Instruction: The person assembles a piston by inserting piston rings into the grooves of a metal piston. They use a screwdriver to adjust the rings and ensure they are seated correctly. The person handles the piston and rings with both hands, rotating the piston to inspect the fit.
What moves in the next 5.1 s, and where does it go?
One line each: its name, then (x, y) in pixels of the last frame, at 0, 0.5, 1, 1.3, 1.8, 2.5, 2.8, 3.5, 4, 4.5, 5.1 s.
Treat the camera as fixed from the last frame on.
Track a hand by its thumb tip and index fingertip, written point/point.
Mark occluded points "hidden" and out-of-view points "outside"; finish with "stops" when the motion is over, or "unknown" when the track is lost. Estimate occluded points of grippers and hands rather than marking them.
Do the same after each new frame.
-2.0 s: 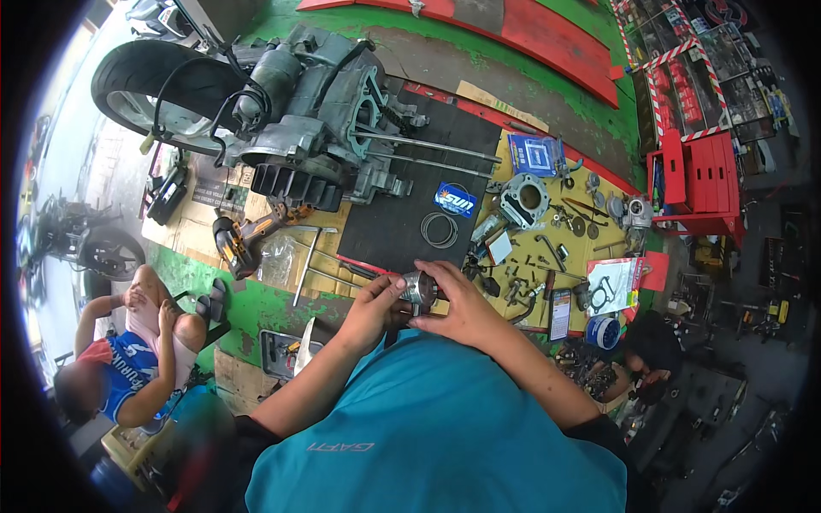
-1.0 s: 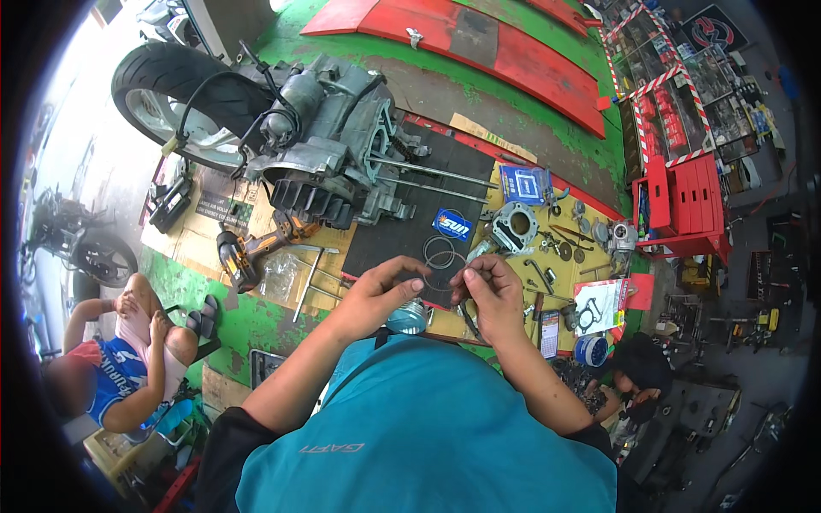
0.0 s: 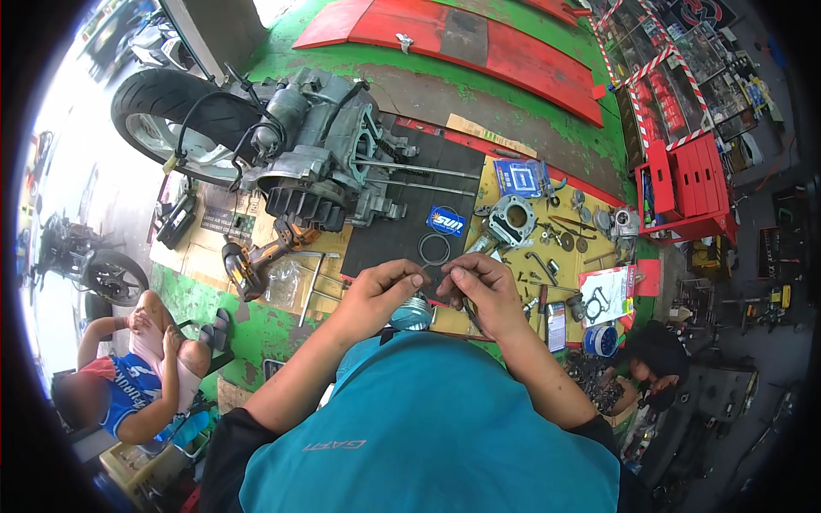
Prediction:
silver metal piston: (410, 313) (422, 273) (425, 266) (422, 268) (417, 272) (418, 284) (425, 296) (442, 325) (443, 334) (444, 330) (435, 319)
thin metal piston ring: (437, 283) (441, 270) (441, 265) (440, 266) (436, 271) (439, 284) (443, 294) (457, 323) (459, 335) (459, 334) (450, 322)
left hand: (419, 278)/(424, 282) (399, 273)/(418, 248) (416, 277)/(413, 248) (415, 281)/(411, 252) (423, 301)/(406, 255) (424, 307)/(411, 261) (427, 315)/(421, 271) (438, 354)/(448, 301) (437, 362)/(450, 311) (436, 358)/(447, 305) (426, 359)/(422, 285)
right hand: (456, 271)/(446, 270) (452, 290)/(451, 268) (452, 301)/(454, 291) (452, 308)/(452, 296) (449, 309)/(447, 298) (458, 303)/(458, 285) (454, 288)/(448, 272) (461, 303)/(456, 292) (469, 318)/(458, 310) (475, 319)/(457, 304) (443, 361)/(447, 285)

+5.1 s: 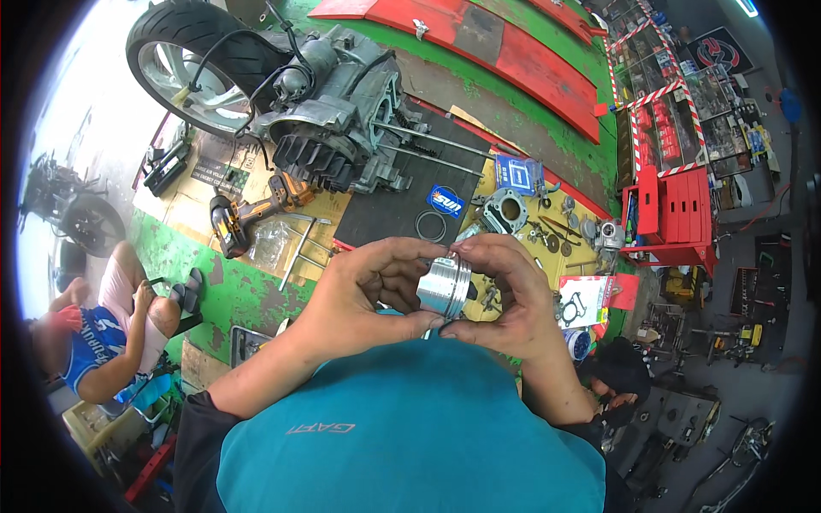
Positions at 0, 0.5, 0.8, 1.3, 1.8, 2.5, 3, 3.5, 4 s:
silver metal piston: (444, 285) (434, 281) (431, 284) (420, 292) (396, 299) (384, 301) (396, 292) (476, 273) (515, 281)
thin metal piston ring: (458, 289) (448, 283) (444, 286) (432, 296) hidden hidden hidden hidden hidden
thin metal piston ring: hidden hidden hidden hidden hidden hidden (455, 211) (511, 286) (530, 291)
left hand: (429, 325)/(434, 249) (427, 311)/(429, 249) (426, 316)/(426, 250) (419, 309)/(422, 257) (396, 313)/(398, 277) (394, 322)/(380, 276) (407, 308)/(388, 264) (487, 297)/(468, 244) (520, 309)/(502, 245)
right hand: (444, 330)/(462, 250) (439, 322)/(450, 247) (439, 319)/(447, 248) (436, 326)/(433, 270) (422, 316)/(424, 263) (446, 216)/(444, 212) (460, 210)/(465, 202) (519, 290)/(536, 285) (532, 327)/(544, 317)

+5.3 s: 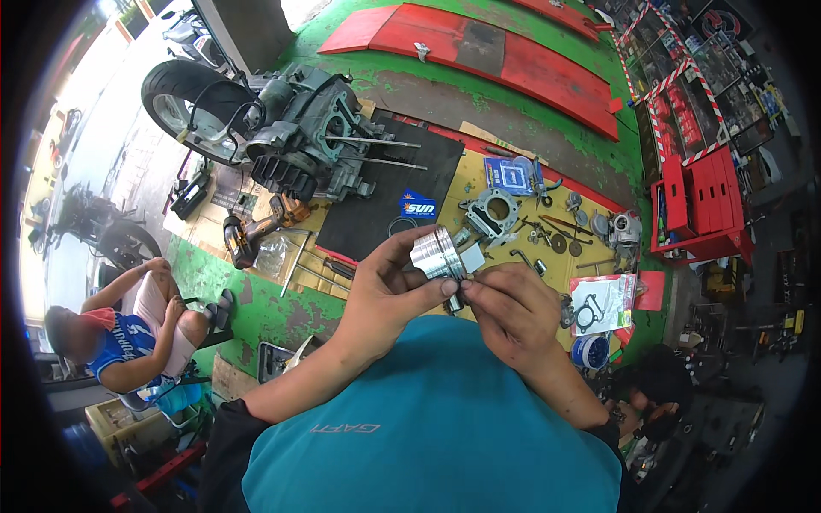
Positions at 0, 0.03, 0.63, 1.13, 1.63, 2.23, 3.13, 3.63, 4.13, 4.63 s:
silver metal piston: (437, 255) (438, 255) (441, 253) (439, 259) (451, 279) (452, 303) (441, 353) (448, 365) (445, 363) (447, 358)
thin metal piston ring: (453, 256) (453, 256) (458, 255) (456, 258) (468, 276) (472, 302) (454, 360) (458, 372) (453, 371) (453, 365)
left hand: (449, 284)/(437, 230) (449, 284)/(437, 229) (452, 282)/(442, 230) (452, 281)/(441, 235) (461, 309)/(456, 252) (449, 306)/(463, 281) (426, 380)/(461, 334) (429, 391)/(457, 351) (429, 388)/(458, 347) (434, 384)/(458, 336)
right hand: (473, 301)/(466, 282) (474, 301)/(466, 282) (473, 302)/(468, 285) (470, 297)/(476, 290) (482, 276)/(475, 255) (477, 282)/(476, 270) (481, 350)/(472, 341) (483, 354)/(473, 347) (479, 362)/(459, 356) (479, 357)/(462, 348)

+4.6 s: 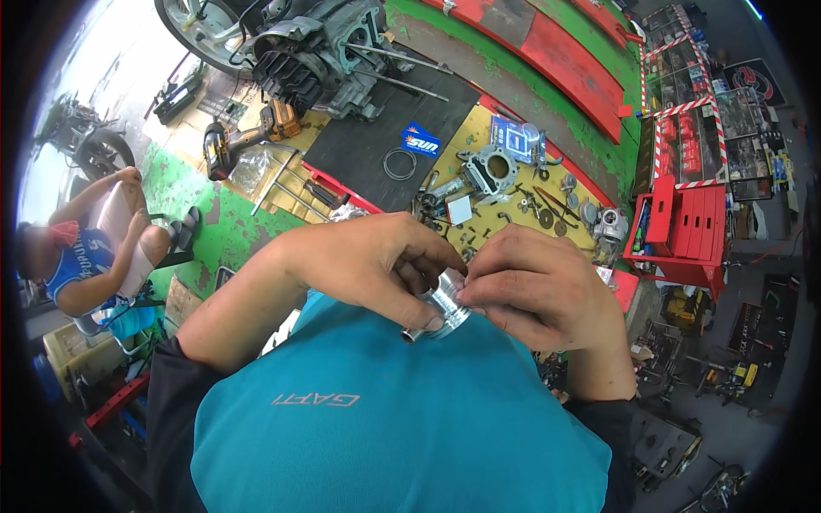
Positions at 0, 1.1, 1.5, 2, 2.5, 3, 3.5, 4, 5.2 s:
left hand: (428, 331)/(457, 280) (433, 340)/(457, 287) (432, 337)/(458, 280) (437, 331)/(449, 280) (434, 335)/(451, 284) (428, 339)/(439, 291) (422, 343)/(429, 293) (425, 343)/(430, 292) (433, 339)/(427, 283)
right hand: (484, 306)/(473, 292) (477, 312)/(471, 296) (475, 317)/(476, 300) (468, 323)/(455, 285) (472, 325)/(450, 290) (464, 319)/(443, 288) (461, 323)/(437, 287) (462, 316)/(439, 281) (464, 328)/(445, 278)

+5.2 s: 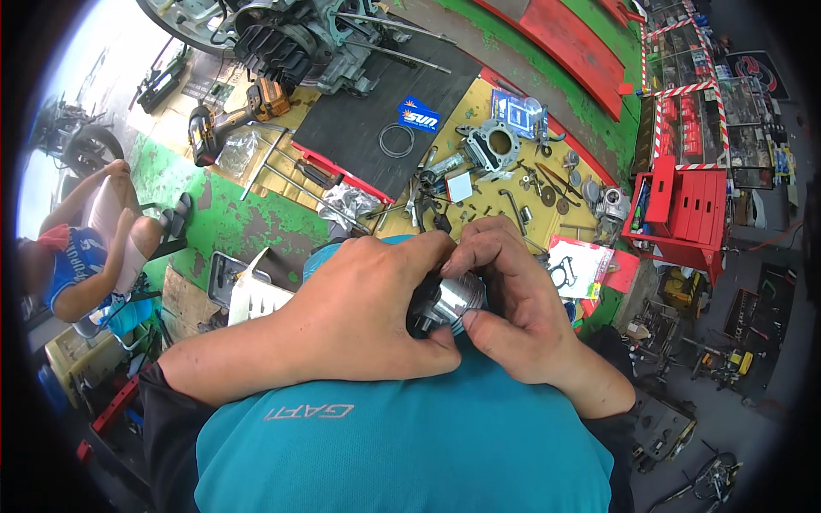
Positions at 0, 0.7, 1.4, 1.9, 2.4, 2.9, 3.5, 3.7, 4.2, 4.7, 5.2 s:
silver metal piston: (449, 301) (446, 301) (427, 294) (430, 287) (437, 269) (431, 243) (332, 144) (299, 128) (284, 145) (295, 130) (303, 132)
dark metal piston ring: (396, 140) (396, 140) (396, 140) (396, 140) (396, 140) (396, 140) (396, 140) (396, 140) (396, 141) (394, 138) (386, 153)
left hand: (440, 340)/(431, 277) (433, 341)/(445, 263) (407, 335)/(439, 268) (420, 332)/(440, 247) (434, 303)/(445, 227) (429, 276)/(438, 195) (339, 173)/(337, 109) (309, 149)/(303, 93) (290, 161)/(286, 117) (307, 166)/(299, 101) (319, 163)/(304, 102)
right hand: (474, 327)/(452, 273) (478, 330)/(459, 268) (455, 318)/(439, 291) (435, 338)/(450, 259) (437, 311)/(449, 242) (438, 288)/(441, 231) (431, 163)/(441, 91) (427, 171)/(428, 156) (390, 162)/(395, 160) (406, 152)/(412, 145) (394, 181)/(397, 175)

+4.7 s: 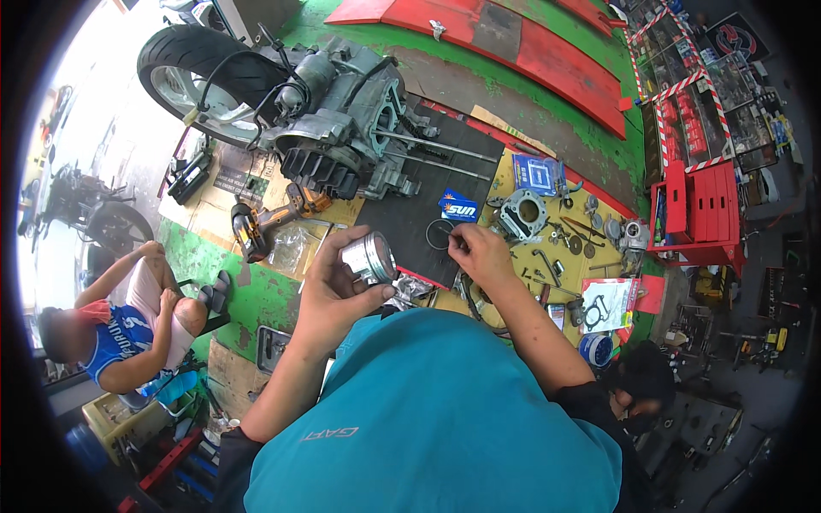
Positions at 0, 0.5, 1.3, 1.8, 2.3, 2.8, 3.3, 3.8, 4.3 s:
silver metal piston: (368, 258) (377, 261) (478, 283) (539, 303) (543, 309) (540, 292) (538, 290) (536, 287) (528, 297)
dark metal piston ring: (441, 235) (437, 251) (508, 300) (552, 301) (557, 301) (563, 292) (561, 291) (556, 285) (565, 302)
left hand: (387, 290)/(363, 228) (397, 287)/(369, 230) (489, 346)/(450, 218) (549, 352)/(513, 245) (557, 337)/(519, 244) (557, 339)/(524, 239) (552, 338)/(523, 238) (547, 331)/(524, 238) (543, 333)/(518, 242)
right hand: (452, 242)/(456, 236) (446, 271)/(448, 267) (505, 331)/(525, 330) (543, 335)/(569, 340) (552, 332)/(576, 336) (558, 331)/(584, 336) (556, 329)/(580, 334) (551, 325)/(574, 326) (569, 324)/(595, 316)

